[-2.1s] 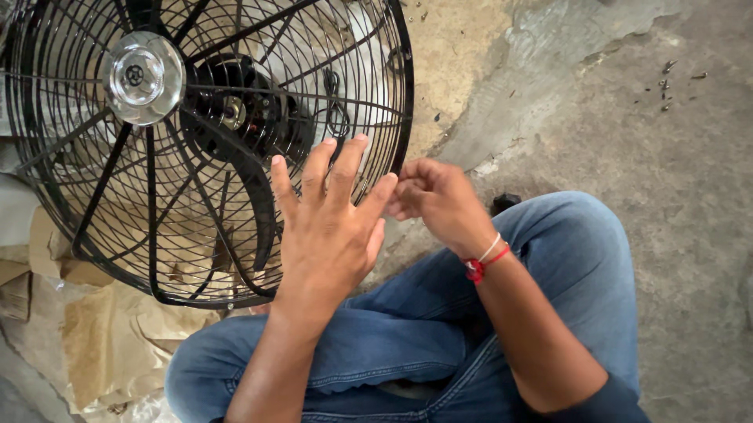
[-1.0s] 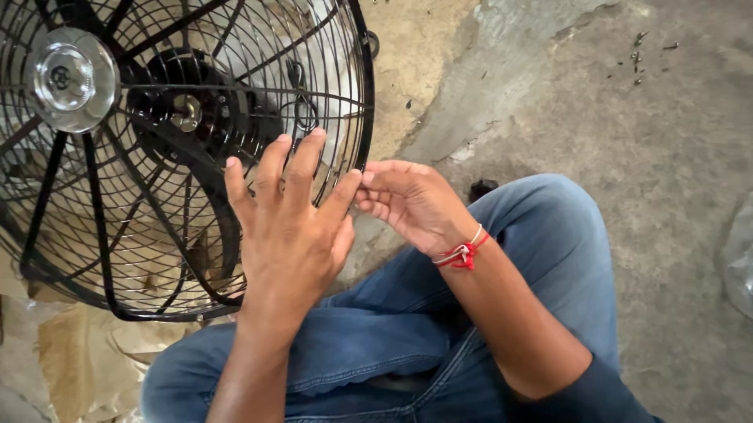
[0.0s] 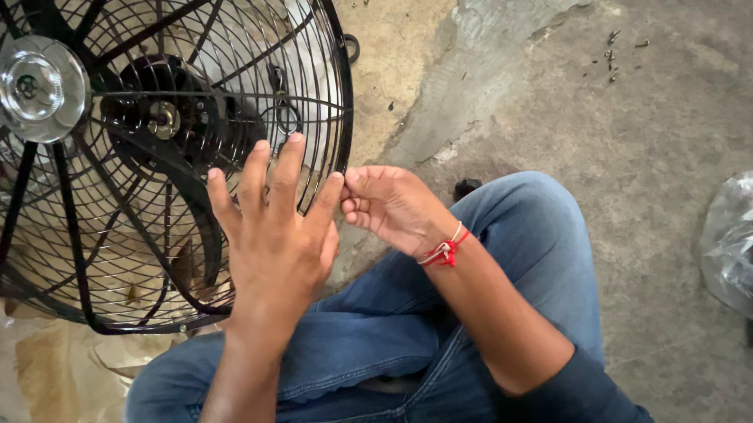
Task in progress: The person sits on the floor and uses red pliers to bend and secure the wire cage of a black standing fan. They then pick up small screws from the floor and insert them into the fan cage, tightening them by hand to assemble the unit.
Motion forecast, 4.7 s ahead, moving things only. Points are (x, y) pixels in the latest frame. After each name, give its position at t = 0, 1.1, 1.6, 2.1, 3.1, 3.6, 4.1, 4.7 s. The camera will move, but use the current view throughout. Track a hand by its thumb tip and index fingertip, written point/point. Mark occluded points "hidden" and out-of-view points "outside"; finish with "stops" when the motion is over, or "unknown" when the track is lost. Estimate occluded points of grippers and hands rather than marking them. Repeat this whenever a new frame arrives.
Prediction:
black fan with wire cage: (144, 129) (139, 127) (139, 128) (136, 128) (134, 133) (139, 135) (157, 133) (199, 111)
left hand: (333, 223)/(334, 178) (334, 219)/(334, 173) (334, 219)/(335, 174) (331, 220)/(334, 174) (330, 226)/(331, 180) (329, 227)/(334, 181) (323, 248)/(327, 204) (415, 370)/(399, 319)
right hand: (352, 173)/(344, 183) (350, 159)/(337, 182) (349, 166)/(338, 182) (348, 164)/(337, 183) (349, 169)/(337, 190) (351, 174)/(343, 192) (356, 155)/(361, 189) (368, 149)/(355, 163)

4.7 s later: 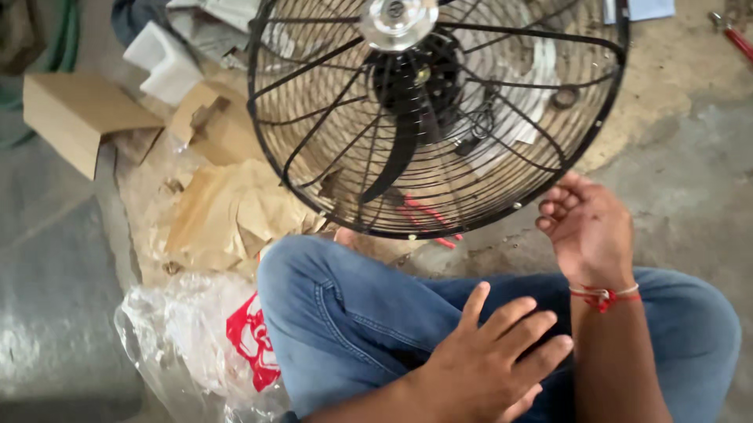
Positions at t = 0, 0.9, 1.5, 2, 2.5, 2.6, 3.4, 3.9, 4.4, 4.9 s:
black fan with wire cage: (433, 71) (423, 81) (419, 81) (414, 81) (412, 87) (411, 87) (406, 102) (417, 94) (414, 90) (404, 102)
left hand: (537, 382)/(567, 331) (499, 232)/(505, 206) (498, 230)/(502, 206) (495, 235)/(507, 207) (448, 244)/(476, 230) (456, 249)/(480, 233) (461, 281)/(468, 260) (297, 179)/(309, 173) (273, 117)/(274, 119) (285, 22)/(291, 20)
right hand: (587, 181)/(567, 185) (531, 213)/(506, 210) (526, 214)/(493, 204) (535, 205)/(505, 209) (624, 176)/(625, 172) (640, 148)/(646, 144) (637, 53)/(640, 50) outside (652, 54)/(637, 55) (579, 201)/(565, 202)

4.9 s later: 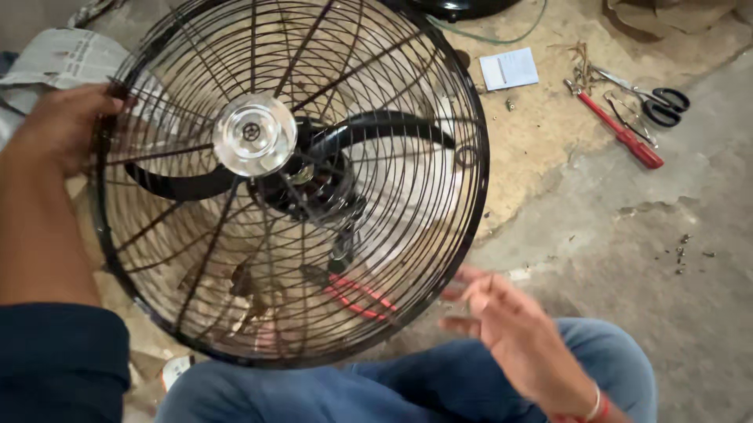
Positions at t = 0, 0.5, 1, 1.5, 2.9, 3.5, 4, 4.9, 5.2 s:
black fan with wire cage: (289, 174) (297, 184) (290, 169) (282, 161) (256, 152) (254, 146) (266, 147) (243, 154) (235, 150)
small metal screw: hidden hidden hidden (455, 252) (393, 287) (391, 285) (385, 283) hidden hidden
left hand: (116, 102)/(127, 97) (150, 37)/(149, 10) (453, 383)/(456, 362) (423, 308)/(435, 278) (380, 293)/(388, 303) (380, 287)/(387, 293) (377, 290)/(382, 305) (381, 311)/(393, 299) (382, 303)/(391, 295)
right hand: (478, 295)/(466, 296) (471, 346)/(466, 352) (466, 249)/(458, 245) (471, 238)/(472, 230) (404, 282)/(406, 254) (403, 277)/(416, 254) (400, 282)/(402, 291) (479, 229)/(481, 227) (500, 162)/(494, 160)

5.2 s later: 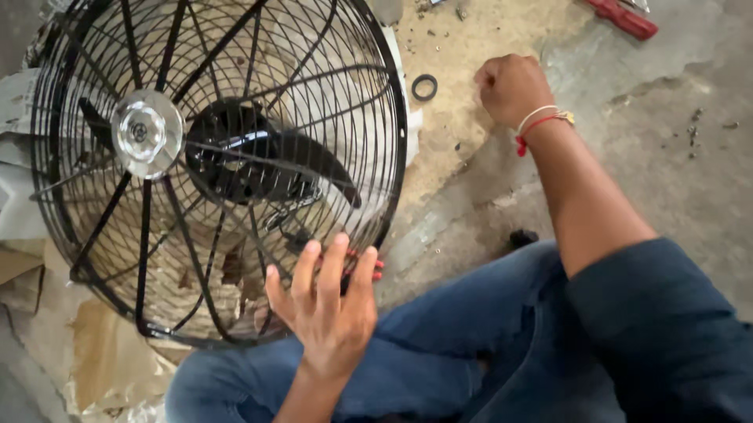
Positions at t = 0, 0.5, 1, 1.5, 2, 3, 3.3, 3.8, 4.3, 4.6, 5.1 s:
black fan with wire cage: (221, 157) (224, 137) (229, 134) (248, 153) (255, 147) stops
left hand: (366, 262)/(370, 254) (370, 248)/(371, 242) (364, 232)/(364, 229) (367, 243)/(371, 233) stops
right hand: (484, 87)/(478, 87) (441, 64)/(446, 63) (428, 132)/(428, 137) (387, 229)/(383, 222) (385, 230)/(396, 218) (385, 223)/(383, 219) (383, 220)/(379, 220) (384, 218)/(382, 216) (395, 216)/(389, 211) (400, 214)/(392, 210) (399, 216)/(398, 211)

